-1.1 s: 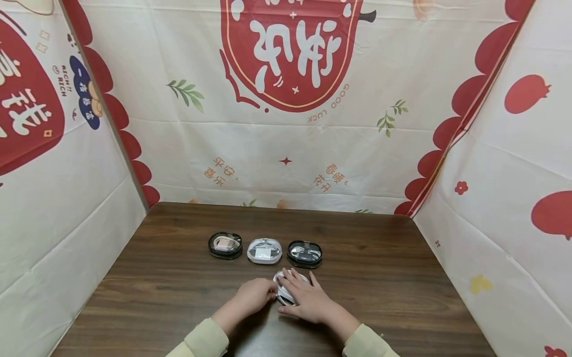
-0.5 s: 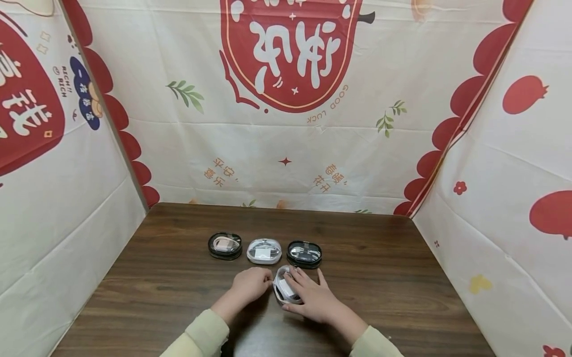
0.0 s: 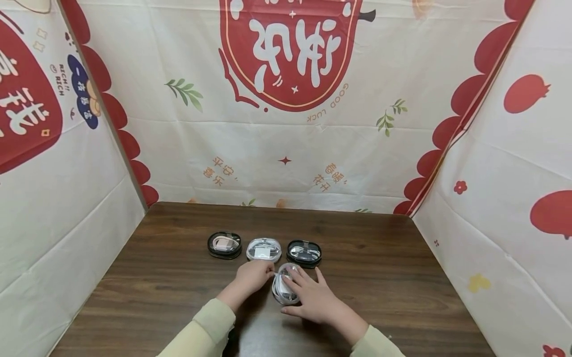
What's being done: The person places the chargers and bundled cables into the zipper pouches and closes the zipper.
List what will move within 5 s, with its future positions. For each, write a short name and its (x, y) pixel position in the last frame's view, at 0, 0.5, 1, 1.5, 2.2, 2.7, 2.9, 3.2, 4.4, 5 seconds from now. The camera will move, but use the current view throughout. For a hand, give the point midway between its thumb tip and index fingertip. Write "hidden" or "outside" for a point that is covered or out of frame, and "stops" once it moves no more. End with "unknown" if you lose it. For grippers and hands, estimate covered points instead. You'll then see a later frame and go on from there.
left hand: (282, 275) (281, 279) (281, 290) (283, 294) (278, 280) (275, 283) (275, 285) (277, 293) (278, 281) (275, 288)

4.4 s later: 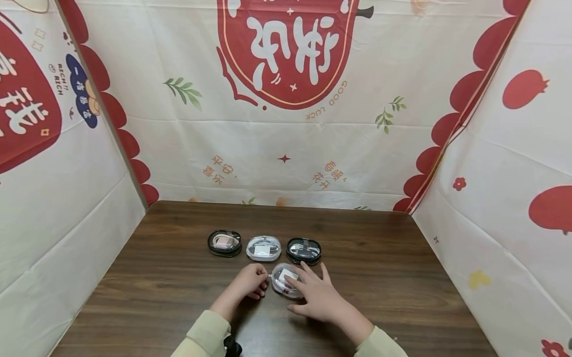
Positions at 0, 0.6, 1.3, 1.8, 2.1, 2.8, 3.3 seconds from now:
white oval zipper pouch with clear lid: (288, 280) (285, 281) (286, 281) (286, 281) (287, 280) (300, 283) (320, 284)
left hand: (277, 278) (275, 285) (281, 292) (282, 289) (281, 290) (303, 284) (318, 277)
right hand: (295, 291) (289, 296) (289, 297) (290, 289) (298, 274) (319, 283) (334, 294)

